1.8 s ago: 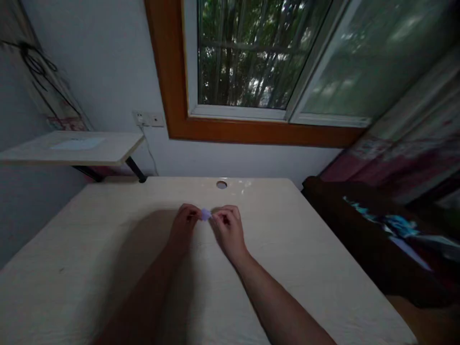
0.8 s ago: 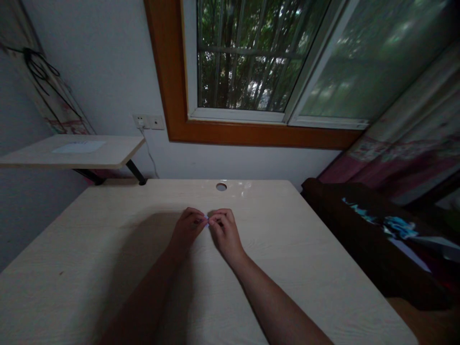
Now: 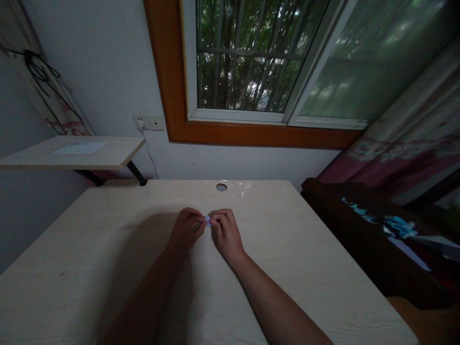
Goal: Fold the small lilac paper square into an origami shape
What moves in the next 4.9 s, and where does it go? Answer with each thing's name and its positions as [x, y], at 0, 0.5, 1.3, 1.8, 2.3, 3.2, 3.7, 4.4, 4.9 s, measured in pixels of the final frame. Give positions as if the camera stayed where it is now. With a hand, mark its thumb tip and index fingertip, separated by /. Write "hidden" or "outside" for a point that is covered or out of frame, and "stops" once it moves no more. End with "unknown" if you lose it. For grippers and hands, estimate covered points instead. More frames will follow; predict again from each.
left hand: [204, 222]/[205, 223] [198, 217]/[198, 218] [203, 223]/[201, 214] [202, 221]/[201, 212] [202, 220]/[201, 213] [206, 225]/[205, 215] [206, 225]/[205, 213] [205, 223]/[204, 224] [204, 220]/[202, 222]
right hand: [215, 220]/[211, 222] [217, 218]/[214, 220] [215, 219]/[213, 220] [212, 221]/[211, 221] [212, 221]/[214, 219] [216, 218]/[218, 211] [214, 220]/[216, 213] [212, 221]/[216, 219] [207, 226]/[207, 226]

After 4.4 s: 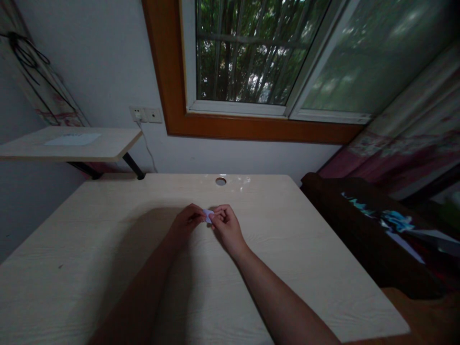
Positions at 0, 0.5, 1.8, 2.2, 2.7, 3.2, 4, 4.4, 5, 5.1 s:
right hand: [211, 215]/[215, 213] [206, 220]/[206, 220] [208, 220]/[206, 218] [209, 221]/[206, 217] [209, 218]/[207, 215] [208, 219]/[207, 219] [209, 219]/[210, 216] [211, 217]/[214, 210] stops

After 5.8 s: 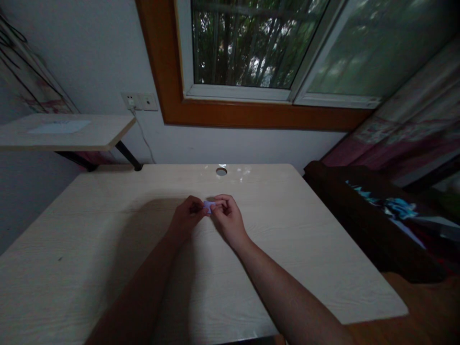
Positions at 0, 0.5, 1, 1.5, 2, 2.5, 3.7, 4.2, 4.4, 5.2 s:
left hand: [207, 211]/[201, 207] [207, 211]/[200, 206] [207, 211]/[207, 203] [209, 212]/[207, 204] [209, 212]/[208, 205] [209, 211]/[209, 206] [207, 210]/[204, 200] [208, 211]/[210, 205] [207, 209]/[210, 204] [207, 208]/[207, 202]

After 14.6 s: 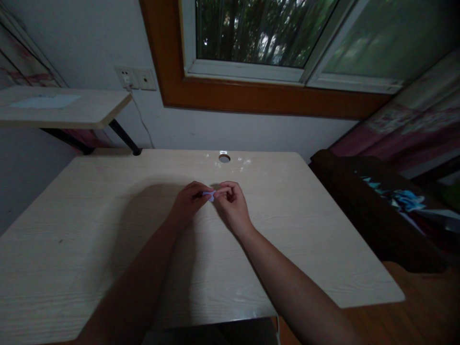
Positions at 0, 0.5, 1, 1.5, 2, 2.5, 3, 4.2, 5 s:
right hand: [216, 195]/[222, 186] [216, 195]/[221, 186] [216, 194]/[221, 186] [214, 195]/[221, 186] [215, 195]/[223, 187] [215, 194]/[223, 186] [215, 194]/[223, 187] [212, 197]/[210, 195] [212, 199]/[208, 197]

